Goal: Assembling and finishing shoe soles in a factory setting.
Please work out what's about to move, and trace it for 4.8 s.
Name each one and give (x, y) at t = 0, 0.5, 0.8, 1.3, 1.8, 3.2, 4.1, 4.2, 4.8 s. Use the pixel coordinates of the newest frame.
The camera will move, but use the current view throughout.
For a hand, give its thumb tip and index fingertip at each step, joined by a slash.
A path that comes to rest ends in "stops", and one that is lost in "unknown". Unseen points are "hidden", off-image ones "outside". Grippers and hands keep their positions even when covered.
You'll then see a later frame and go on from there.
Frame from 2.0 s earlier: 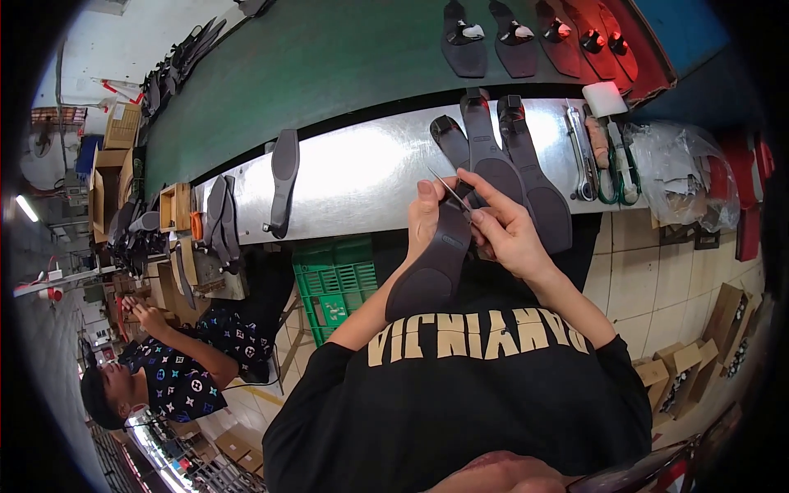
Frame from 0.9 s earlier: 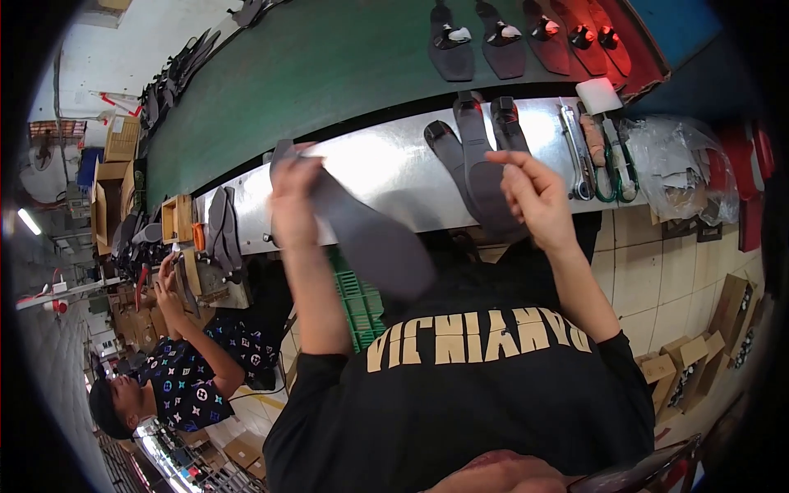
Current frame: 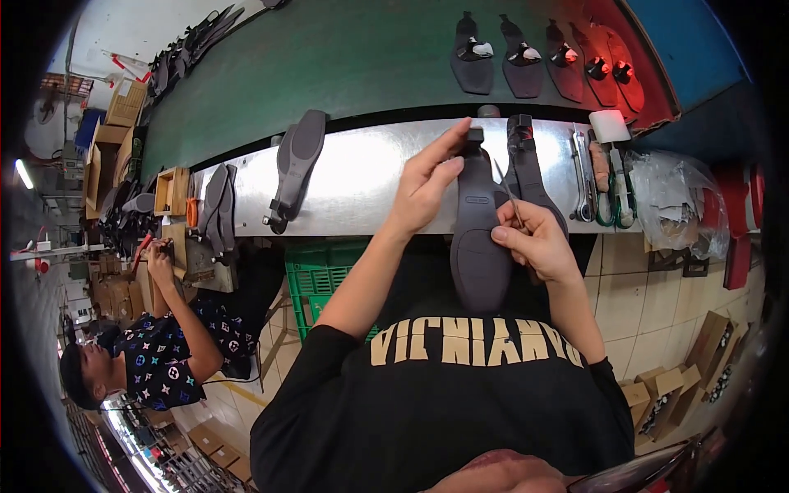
black heeled shoe sole: (478, 224) (471, 230) (454, 209) (437, 225) (445, 250) (449, 276) (446, 283) stops
wooden-handled awl: (515, 212) (512, 214) (520, 161) (507, 175) stops
silver utility knife: (582, 175) (582, 175) (582, 175) (582, 175) (589, 186) (485, 273) (480, 279) stops
left hand: (456, 164)/(459, 123) (464, 172)/(476, 154) (465, 204)/(461, 157) (441, 253)/(443, 210) (463, 275)/(457, 246) (465, 302)/(452, 281) (461, 310)/(450, 288) stops
right hand: (495, 229)/(501, 227) (486, 230)/(495, 228) (508, 180)/(510, 158) (570, 158)/(586, 145) (587, 158)/(595, 148) (479, 290)/(466, 252) (473, 291)/(462, 260) stops

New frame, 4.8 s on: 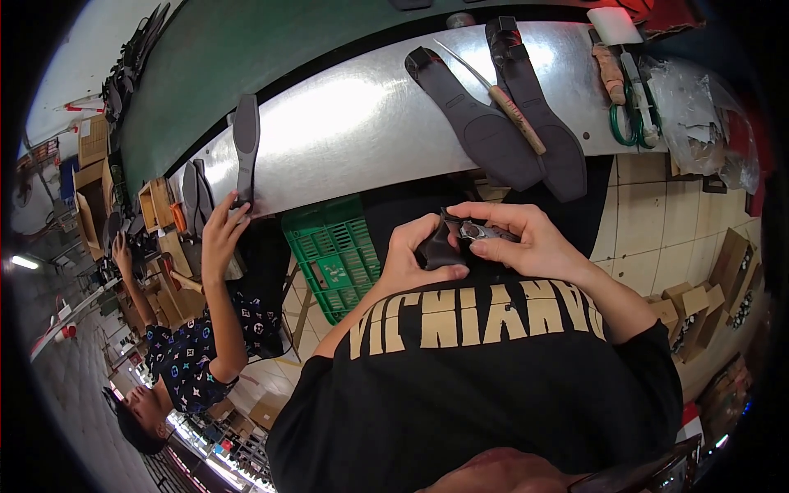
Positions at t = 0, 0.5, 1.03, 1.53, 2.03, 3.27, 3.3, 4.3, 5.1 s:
black heeled shoe sole: (438, 246) (436, 249) (433, 243) (431, 226) (443, 233) (445, 238) (446, 238) (446, 230) (428, 218)
silver utility knife: (482, 232) (486, 235) (465, 226) (480, 223) (496, 220) (486, 223) (487, 222) (500, 213) (586, 83)
left hand: (465, 270)/(449, 247) (460, 275)/(448, 251) (452, 263)/(448, 242) (447, 243)/(447, 229) (470, 256)/(458, 234) (471, 262)/(456, 239) (471, 262)/(455, 240) (470, 237)/(460, 226) (450, 236)/(449, 183)
right hand: (477, 249)/(453, 215) (477, 251)/(452, 218) (470, 235)/(447, 202) (514, 153)/(499, 113) (490, 238)/(460, 192) (481, 242)/(455, 206) (481, 241)/(456, 207) (480, 224)/(455, 198) (469, 80)/(466, 57)

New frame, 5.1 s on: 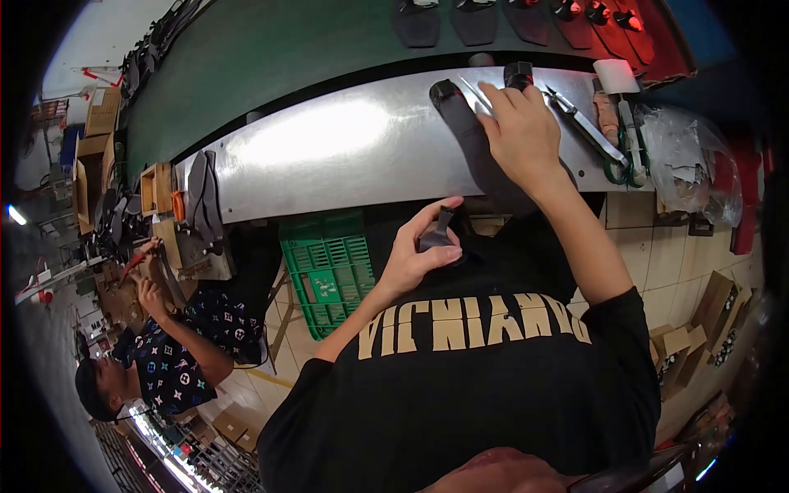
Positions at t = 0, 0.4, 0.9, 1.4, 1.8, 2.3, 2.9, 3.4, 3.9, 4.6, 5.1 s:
black heeled shoe sole: (436, 233) (435, 228) (441, 248) (443, 272) (446, 276) (453, 267) (450, 257) (453, 222) stops
wooden-handled awl: (481, 99) (480, 103) (467, 247) (467, 259) (471, 261) (471, 257) (478, 236) (479, 195) stops
left hand: (456, 251)/(458, 204) (448, 244)/(455, 198) (463, 266)/(462, 243) (459, 295)/(458, 276) (463, 299)/(463, 279) (473, 287)/(477, 249) (467, 281)/(476, 235) (477, 239)/(450, 171) (485, 241)/(467, 188) stops
right hand: (487, 114)/(488, 93) (501, 116)/(489, 96) (477, 254)/(451, 205) (470, 267)/(450, 234) (473, 268)/(454, 236) (472, 265)/(455, 228) (479, 244)/(457, 218) (465, 203)/(456, 192) stops

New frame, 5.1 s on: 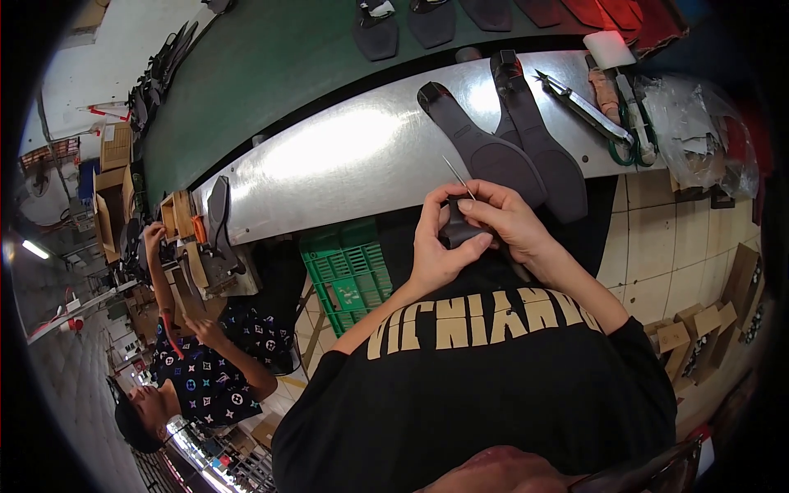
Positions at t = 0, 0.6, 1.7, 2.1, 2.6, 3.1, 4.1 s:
black heeled shoe sole: (460, 224) (275, 194) (246, 191) stops
black heeled shoe sole: (480, 144) (480, 144) (442, 202) (437, 206) (448, 225) (400, 218) (264, 156)
wooden-handled awl: (473, 198) (516, 133) (476, 183) (493, 169) (488, 198) (549, 152) (553, 119)
silver utility knife: (583, 107) (583, 107) (583, 107) (583, 107) (583, 107) (583, 107) (578, 88)
left hand: (485, 238)/(463, 189) (212, 224)/(212, 211) (413, 157)/(428, 132) (433, 176)/(437, 148) (452, 219)/(472, 176) (354, 175)/(361, 162) (339, 43)/(316, 37)
right hand: (465, 208)/(452, 198) (509, 152)/(504, 121) (445, 217)/(449, 194) (480, 188)/(469, 153) (492, 206)/(471, 165) (540, 115)/(521, 100) (599, 96)/(595, 77)

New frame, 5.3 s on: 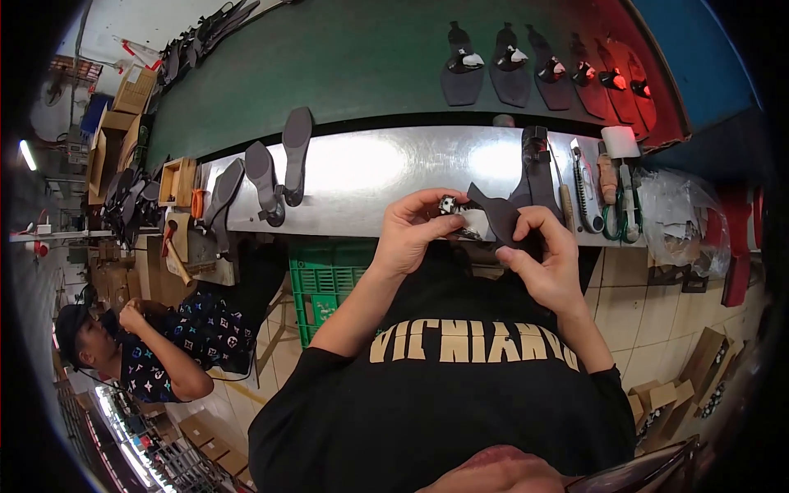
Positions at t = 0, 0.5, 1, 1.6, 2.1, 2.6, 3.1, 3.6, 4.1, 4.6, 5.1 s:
black heeled shoe sole: (486, 219) (485, 225) (479, 237) (479, 240) (476, 249) (481, 248) (475, 243) (474, 247) (474, 243) (465, 255) (462, 264)
left hand: (457, 222)/(461, 196) (452, 226)/(455, 197) (448, 233)/(453, 206) (450, 239)/(456, 210) (443, 251)/(460, 227) (455, 249)/(473, 220) (457, 247)/(475, 216) (460, 244)/(472, 216) (459, 242)/(472, 215) (451, 235)/(468, 228) (462, 250)/(471, 248)
right hand: (504, 252)/(522, 232) (497, 257)/(501, 209) (496, 262)/(496, 223) (497, 265)/(494, 227) (495, 269)/(491, 232) (494, 265)/(492, 229) (496, 256)/(493, 248) (488, 270)/(488, 250) (484, 267)/(489, 252) (489, 259)/(496, 251) (488, 262)/(499, 260)

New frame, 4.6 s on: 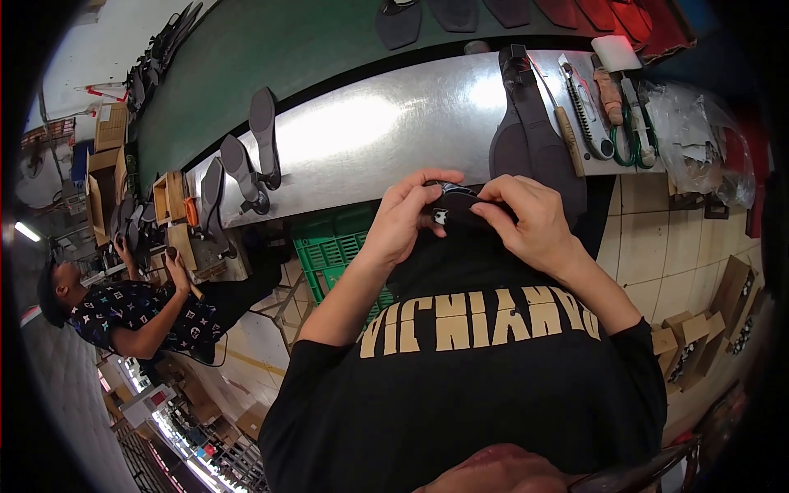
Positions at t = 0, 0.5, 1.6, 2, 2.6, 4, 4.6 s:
black heeled shoe sole: (459, 206) (457, 217) (415, 115) (458, 103) (467, 135) (475, 121) (340, 120)
wooden-handled awl: (561, 115) (561, 115) (568, 81) (451, 188) (458, 170) (493, 144) (466, 139)
left hand: (435, 187)/(454, 175) (452, 202)/(463, 197) (372, 154)/(389, 146) (403, 149)/(415, 153) (337, 163)/(408, 162) (393, 142)/(423, 138) (307, 175)/(307, 168)
right hand: (483, 207)/(488, 198) (482, 211)/(494, 207) (579, 110)/(577, 89) (457, 197)/(445, 157) (460, 184)/(438, 171) (460, 155)/(471, 166) (454, 158)/(442, 129)

